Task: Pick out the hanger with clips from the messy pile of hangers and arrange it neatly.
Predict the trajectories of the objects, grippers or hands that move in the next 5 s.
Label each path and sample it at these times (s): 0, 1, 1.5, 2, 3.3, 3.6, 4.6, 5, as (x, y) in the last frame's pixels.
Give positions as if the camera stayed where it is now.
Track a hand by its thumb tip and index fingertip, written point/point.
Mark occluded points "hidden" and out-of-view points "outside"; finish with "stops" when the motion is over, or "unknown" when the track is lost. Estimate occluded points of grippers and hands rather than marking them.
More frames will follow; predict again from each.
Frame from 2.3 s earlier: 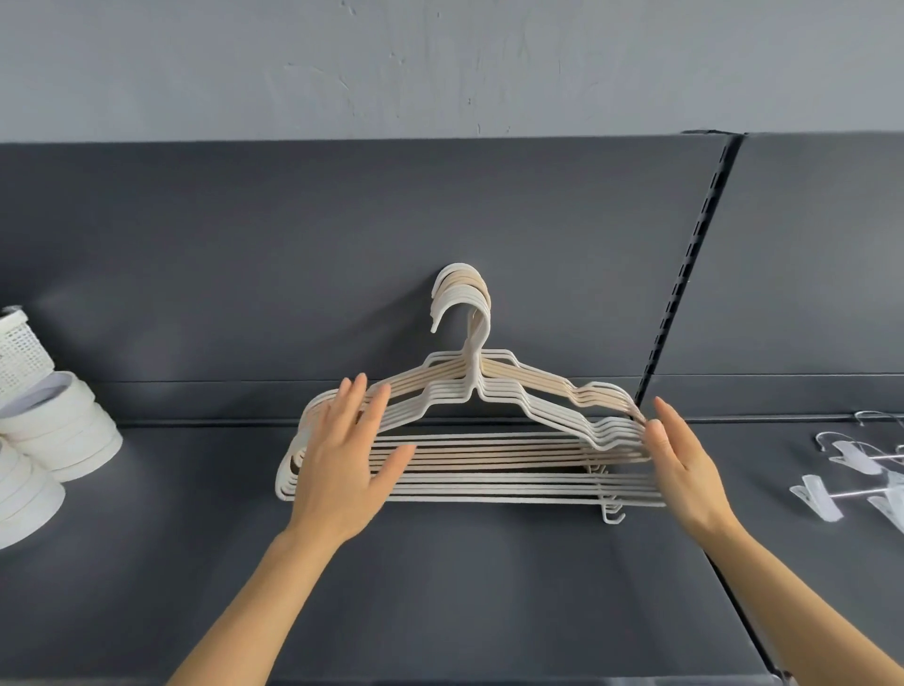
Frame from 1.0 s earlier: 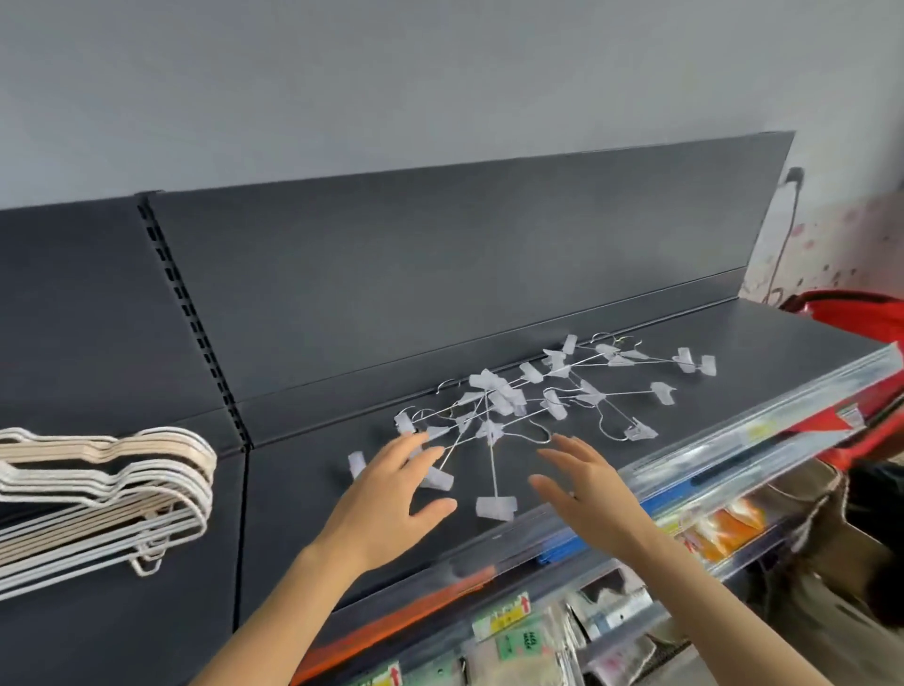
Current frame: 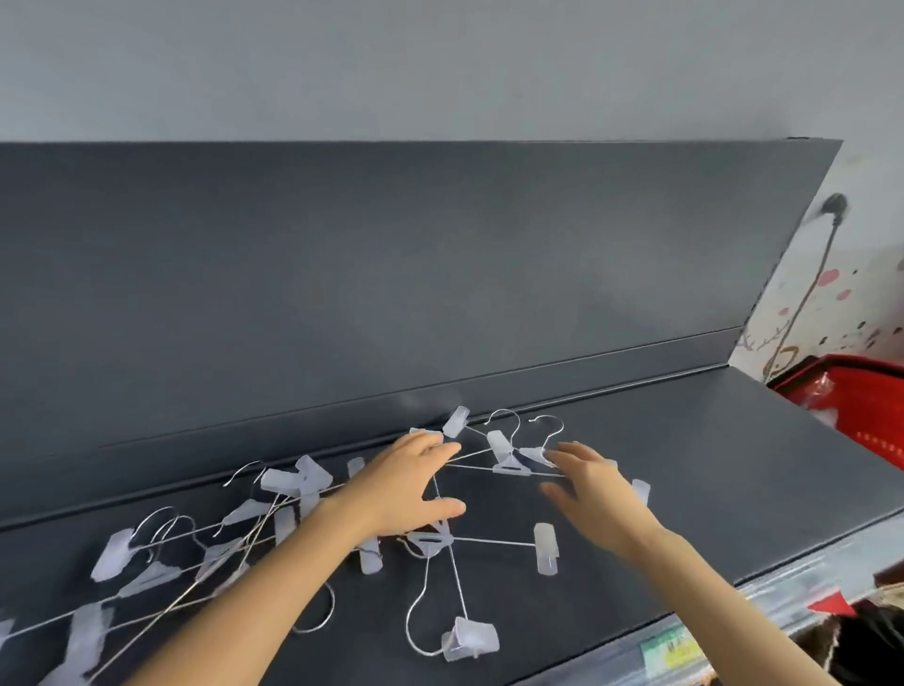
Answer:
white clip hanger: hidden (435, 468) (443, 458) (441, 423) (439, 386) (530, 382) (531, 458) (520, 475)
pair of white clip hangers: (525, 463) (525, 463) (555, 456) (577, 453) (612, 442) (612, 442) (648, 438) (642, 438)
left hand: (465, 499)/(461, 433) (475, 476)/(468, 447) (457, 452)/(462, 448) (452, 419)/(463, 414) (438, 362)/(438, 368) (540, 386)/(540, 391) (554, 449)/(547, 457) (538, 468)/(527, 451)
right hand: (545, 479)/(543, 452) (614, 449)/(617, 449) (575, 461)/(586, 466) (600, 451)/(612, 466) (556, 434)/(542, 423) (640, 452)/(651, 455) (653, 443)/(673, 449) (651, 443)/(666, 442)

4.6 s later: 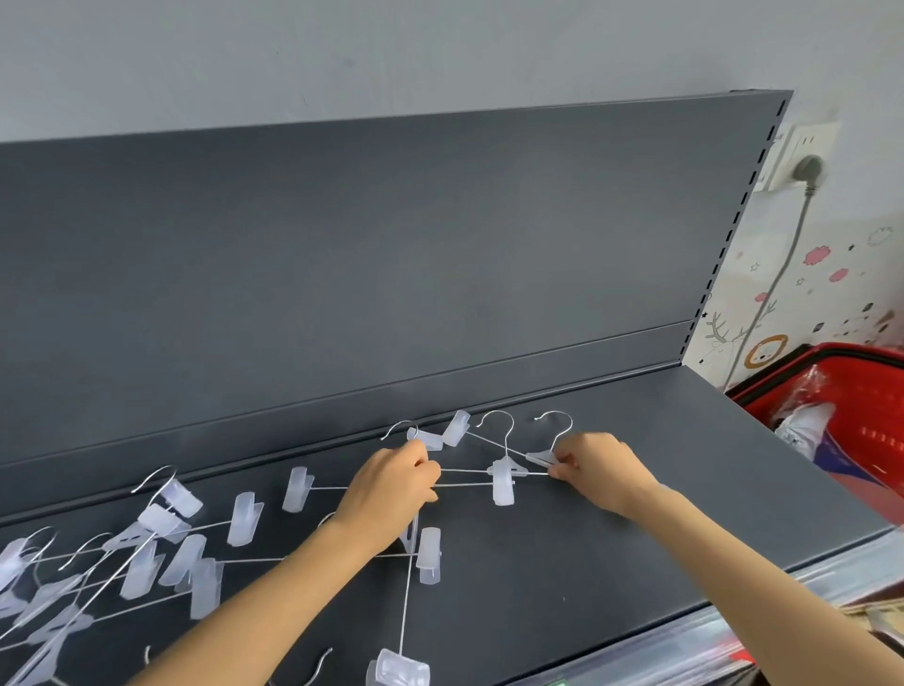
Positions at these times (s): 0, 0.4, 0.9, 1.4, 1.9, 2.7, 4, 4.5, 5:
white clip hanger: (401, 485) (387, 505) (383, 498) (375, 493) (365, 503) (389, 499) (374, 521) (383, 498) (398, 450)
white clip hanger: (411, 535) (411, 535) (411, 535) (411, 535) (411, 535) (411, 535) (408, 570) (411, 542) (435, 531)
pair of white clip hangers: (537, 463) (527, 463) (528, 456) (540, 445) (546, 428) (549, 454) stops
left hand: (428, 474)/(421, 484) (408, 497)/(399, 476) (433, 457)/(437, 443) (424, 474)/(428, 465) (418, 485)/(418, 482) (377, 495)/(371, 481) (338, 548)/(349, 488) (341, 516)/(350, 522) (371, 466)/(382, 471)
right hand: (555, 464)/(576, 472) (550, 464)/(565, 464) (572, 459)/(582, 463) (585, 454)/(587, 454) (579, 439)/(568, 420) (488, 476)/(471, 467) (413, 543)/(427, 539) (435, 506)/(453, 517) (466, 506)/(463, 513)

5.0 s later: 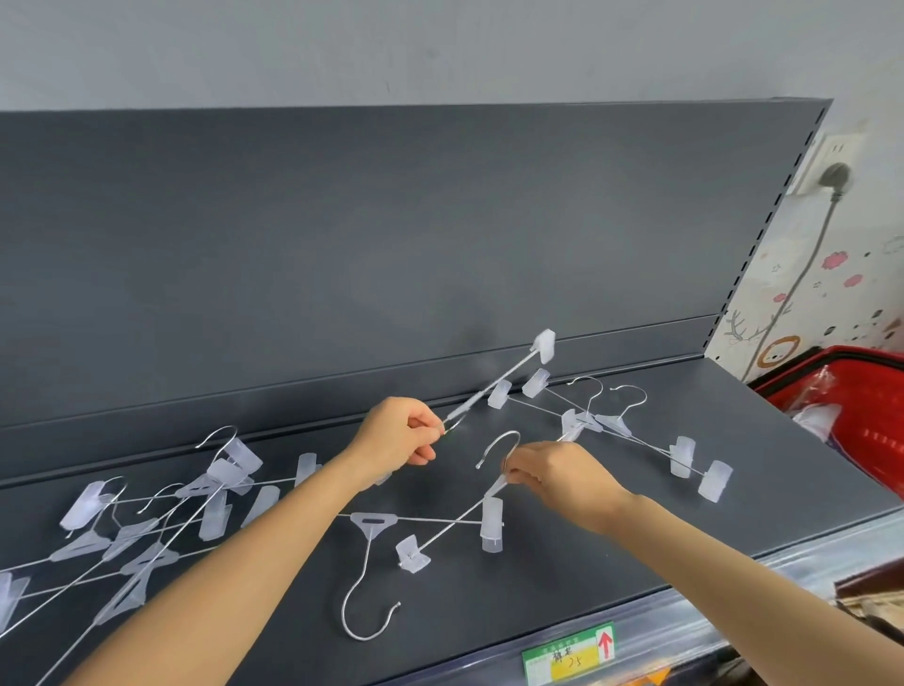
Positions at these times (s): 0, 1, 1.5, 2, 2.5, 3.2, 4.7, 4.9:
white clip hanger: (452, 417) (468, 442) (473, 429) (475, 423) (471, 420) (474, 422) (497, 404) (492, 421)
white clip hanger: (499, 485) (536, 457) (542, 451) (541, 444) (540, 438) (592, 437) (531, 435) (523, 455)
white clip hanger: (373, 523) (394, 488) (410, 487) (410, 485) (412, 480) (421, 483) (429, 499) (429, 499)
left hand: (427, 432)/(437, 436) (419, 452)/(428, 458) (437, 442)/(437, 452) (438, 449)/(443, 450) (436, 447)/(442, 446) (441, 434)/(441, 449) (453, 415)/(464, 423) (449, 430)/(459, 440)
right hand: (515, 471)/(512, 477) (565, 440)/(565, 454) (560, 437)/(555, 451) (557, 434)/(553, 443) (560, 438)/(553, 441) (613, 443)/(608, 444) (533, 439)/(541, 433) (528, 458)/(539, 456)

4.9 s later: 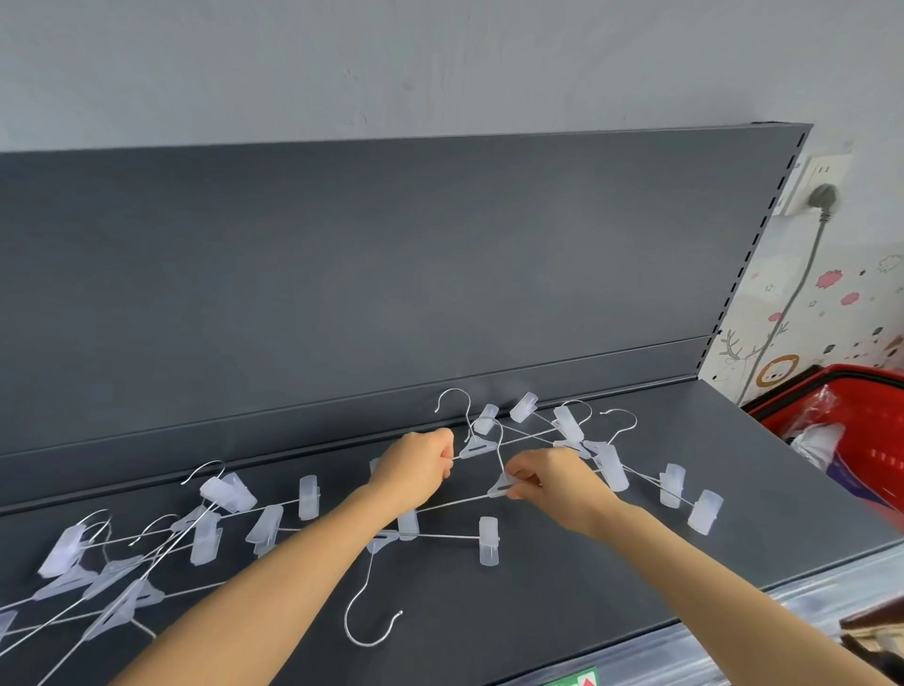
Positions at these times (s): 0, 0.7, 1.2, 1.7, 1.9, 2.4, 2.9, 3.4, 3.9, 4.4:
white clip hanger: (476, 448) (481, 461) (467, 467) (465, 484) (463, 483) (467, 495) (462, 499) (458, 484) (459, 480) (451, 467)
white clip hanger: (503, 487) (497, 494) (486, 492) (491, 497) (491, 496) (486, 492) (475, 498) (471, 493) (471, 491) (469, 481)
left hand: (432, 458)/(441, 469) (446, 467)/(453, 479) (430, 474)/(443, 486) (427, 506)/(445, 499) (421, 506)/(438, 500) (431, 503)/(444, 509) (451, 504)/(451, 511) (448, 483)/(449, 489) (449, 486)/(449, 487) (443, 493)/(440, 475)
right hand: (511, 488)/(524, 485) (508, 493)/(531, 499) (490, 486)/(489, 478) (483, 506)/(486, 479) (486, 500)/(486, 475) (485, 494)/(486, 475) (473, 497)/(477, 481) (469, 495)/(471, 470) (468, 491)/(475, 468) (508, 463)/(516, 438)

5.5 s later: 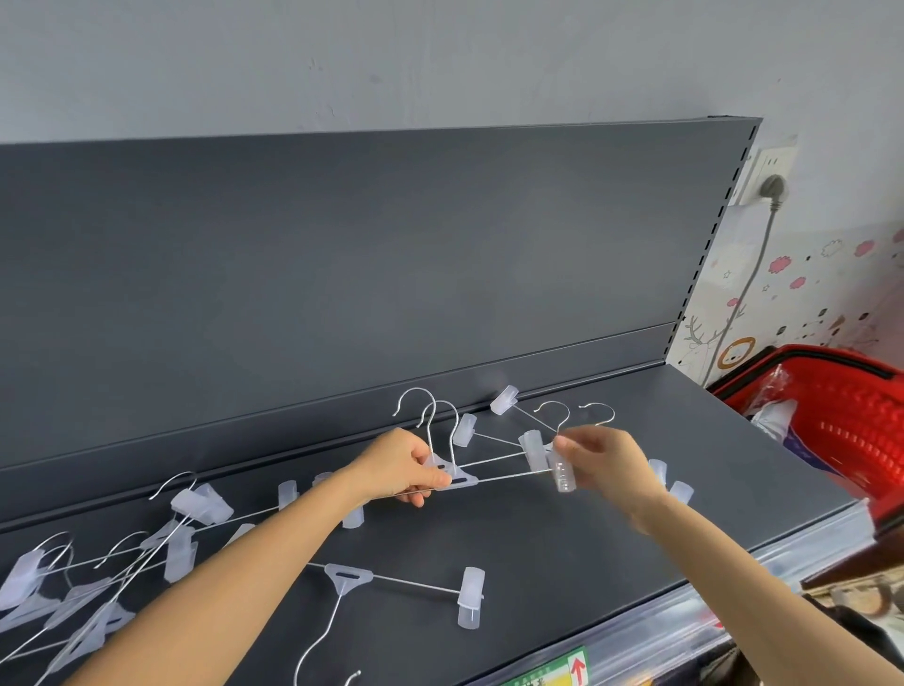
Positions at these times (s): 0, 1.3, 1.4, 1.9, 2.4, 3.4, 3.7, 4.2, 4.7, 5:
white clip hanger: (435, 465) (479, 427) (487, 423) (504, 425) (512, 433) (508, 406) (506, 407) (498, 406) stops
white clip hanger: (458, 480) (485, 453) (488, 454) (505, 459) (514, 467) (505, 440) stops
pair of white clip hangers: (576, 443) (609, 446) (608, 459) (599, 490) (596, 506) (584, 493) (581, 498) (556, 528) stops
left hand: (446, 482)/(425, 483) (473, 459)/(458, 456) (472, 453)/(464, 446) (491, 459)/(466, 452) (502, 471)/(471, 447) (492, 443)/(471, 428) (483, 426)/(468, 431) (470, 453)/(467, 468) (431, 440)/(432, 418) (407, 430)/(414, 435)
right hand: (558, 442)/(554, 453) (633, 467)/(634, 464) (632, 481)/(634, 478) (626, 507)/(626, 496) (618, 522)/(621, 506) (610, 505)/(609, 491) (605, 506)/(607, 494) (578, 530)/(582, 523) (504, 438)/(534, 442) (508, 438)/(516, 441)

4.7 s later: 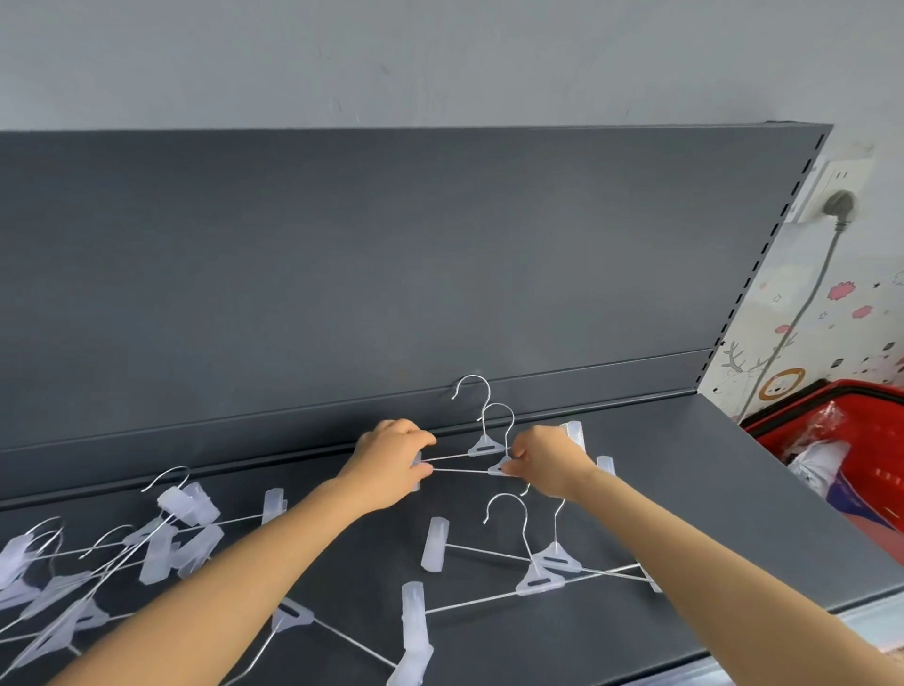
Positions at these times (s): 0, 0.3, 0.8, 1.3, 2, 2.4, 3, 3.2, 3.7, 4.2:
white clip hanger: (504, 467) (505, 466) (509, 455) (499, 441) (501, 452) (503, 453) (496, 444) (497, 445) (511, 476) (514, 476)
left hand: (428, 458)/(432, 434) (403, 445)/(411, 450) (412, 434)/(422, 437) (420, 447)/(420, 433) (406, 456)/(416, 438) (405, 449)/(421, 446) (407, 445)/(416, 435) (417, 450)/(416, 430) (424, 478)/(421, 445) (417, 478)/(436, 473)
right hand: (506, 463)/(537, 472) (511, 463)/(520, 467) (522, 449)/(522, 453) (508, 437)/(507, 430) (511, 456)/(509, 441) (521, 459)/(524, 450) (519, 445)/(519, 441) (520, 452)/(519, 442) (530, 473)/(518, 434) (536, 485)/(519, 477)

